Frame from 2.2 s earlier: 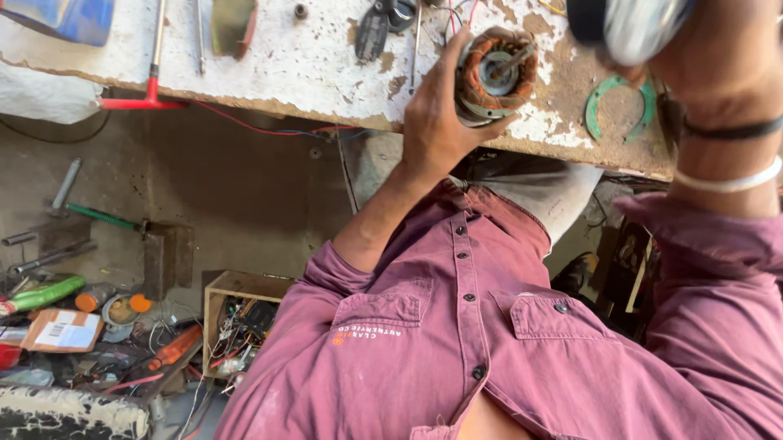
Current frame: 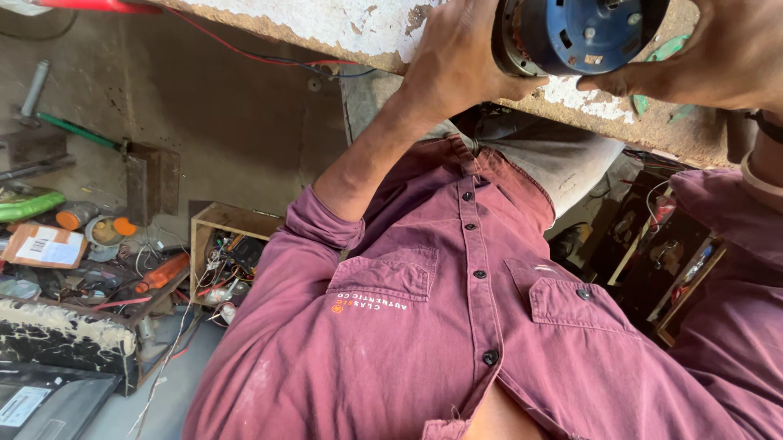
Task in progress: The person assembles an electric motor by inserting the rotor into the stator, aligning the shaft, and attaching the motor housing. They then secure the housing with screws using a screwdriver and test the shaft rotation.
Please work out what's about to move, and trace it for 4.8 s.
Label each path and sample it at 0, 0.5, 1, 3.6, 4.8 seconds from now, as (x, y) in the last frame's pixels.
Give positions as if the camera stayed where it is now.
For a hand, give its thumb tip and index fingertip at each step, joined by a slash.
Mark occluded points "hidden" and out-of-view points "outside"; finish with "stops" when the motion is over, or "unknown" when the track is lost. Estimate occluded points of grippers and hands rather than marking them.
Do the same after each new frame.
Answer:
motor body with copper windings, shaft and wires: (509, 43) (519, 46) (510, 48) (517, 62) (539, 36)
blue motor housing cap: hidden (602, 22) (590, 35) (580, 49) (544, 83)
left hand: (541, 84)/outside (549, 84)/outside (543, 92)/outside (555, 103)/outside (524, 119)/outside

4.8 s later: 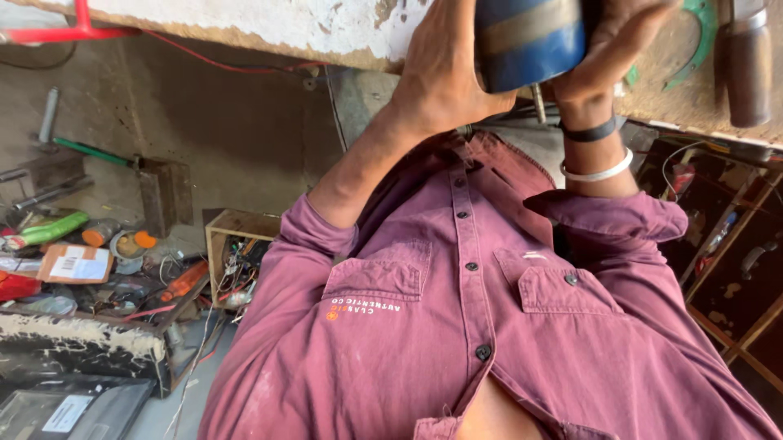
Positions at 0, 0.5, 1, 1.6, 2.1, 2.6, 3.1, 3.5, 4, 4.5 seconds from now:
motor body with copper windings, shaft and wires: (524, 12) (524, 2) (524, 5) outside outside outside hidden hidden hidden hidden
blue motor housing cap: (533, 61) (546, 51) (547, 48) (572, 20) (526, 24) (515, 11) outside outside outside outside
left hand: (517, 100)/outside (538, 81)/outside (538, 74)/outside (591, 31)/outside outside outside (542, 30)/outside (565, 16)/outside (581, 22)/outside (580, 21)/outside
right hand: (648, 5)/outside (556, 78)/(580, 62) (559, 58)/(552, 89) (570, 55)/(557, 100) (630, 98)/(577, 36) (613, 17)/(563, 86) outside outside outside outside

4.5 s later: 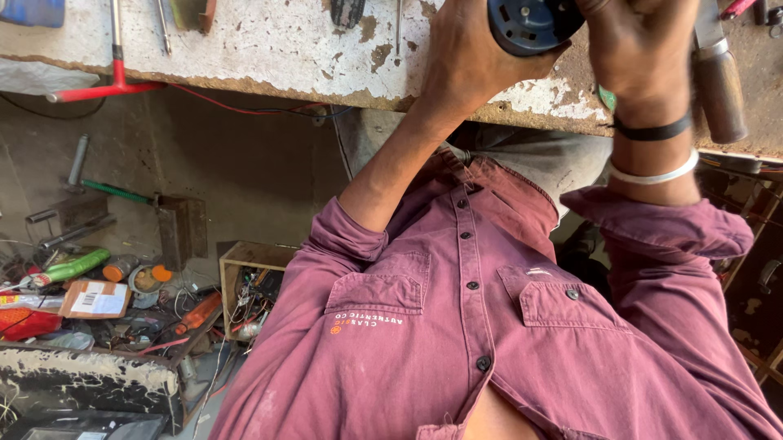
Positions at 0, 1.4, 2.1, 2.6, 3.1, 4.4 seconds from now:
blue motor housing cap: (533, 22) (485, 5) (522, 27) (562, 60) (535, 95) outside
left hand: (562, 55)/outside (517, 56)/outside (535, 73)/outside (590, 78)/(626, 38) (558, 71)/(600, 39) (531, 47)/outside
right hand: outside/(585, 11) (512, 2)/outside (569, 48)/(553, 13) (595, 80)/(587, 121) (555, 115)/(555, 124) outside

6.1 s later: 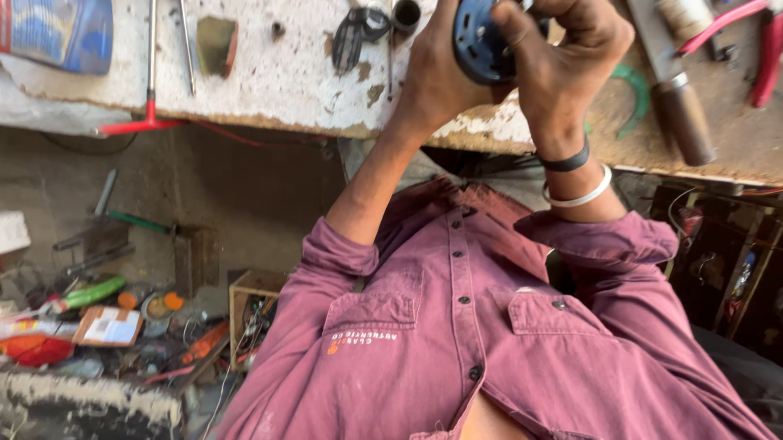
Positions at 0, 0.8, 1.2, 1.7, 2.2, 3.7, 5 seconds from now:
blue motor housing cap: (487, 43) (500, 24) (474, 38) (524, 73) (547, 118) (551, 82) (501, 50)
left hand: (523, 77)/outside (529, 85)/outside (512, 83)/outside (532, 113)/(525, 22) (564, 101)/(599, 81) (551, 94)/(584, 24) (518, 87)/(504, 11)

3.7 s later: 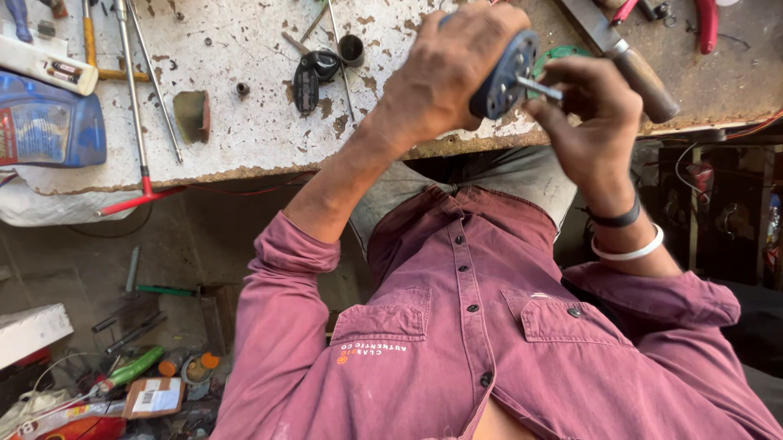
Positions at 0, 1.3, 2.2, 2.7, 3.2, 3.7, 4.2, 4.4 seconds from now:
motor body with copper windings, shaft and wires: hidden hidden (423, 77) (434, 96) (418, 85) (424, 77) stops
blue motor housing cap: (508, 76) (455, 58) (450, 121) (453, 136) (431, 124) (454, 102) stops
left hand: (512, 86)/(521, 17) (480, 87)/(447, 24) (433, 159)/(367, 43) (457, 163)/(383, 67) (464, 129)/(381, 53) (481, 98)/(391, 56) stops
right hand: (525, 99)/(540, 74) (474, 28)/(479, 24) (442, 157)/(456, 89) (507, 136)/(459, 45) (461, 75)/(414, 43) (473, 138)/(483, 127) (470, 130)/(479, 149) (469, 135)/(475, 151)

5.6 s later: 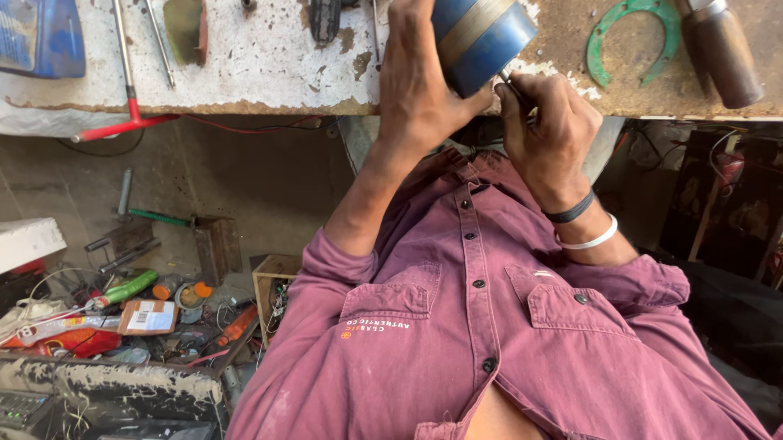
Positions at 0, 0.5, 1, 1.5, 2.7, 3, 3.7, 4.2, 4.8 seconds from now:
motor body with copper windings, shaft and wires: (467, 22) (466, 23) (469, 24) (474, 36) (463, 52) (458, 46) (445, 35) stops
blue motor housing cap: (493, 55) (490, 56) (494, 54) (457, 103) (482, 124) (481, 111) (483, 73) stops
left hand: (497, 77)/outside (493, 70)/outside (495, 72)/outside (468, 129)/outside (427, 99)/(422, 50) (454, 156)/(413, 31) (494, 102)/(406, 27) (478, 93)/(395, 20) (486, 99)/(397, 25)
right hand: (502, 84)/(524, 84) (525, 80)/(501, 115) (508, 98)/(509, 94) (448, 118)/(524, 19) (424, 161)/(524, 90) (423, 160)/(524, 61) (493, 99)/(503, 89) (496, 102)/(489, 120) (506, 89)/(494, 104)

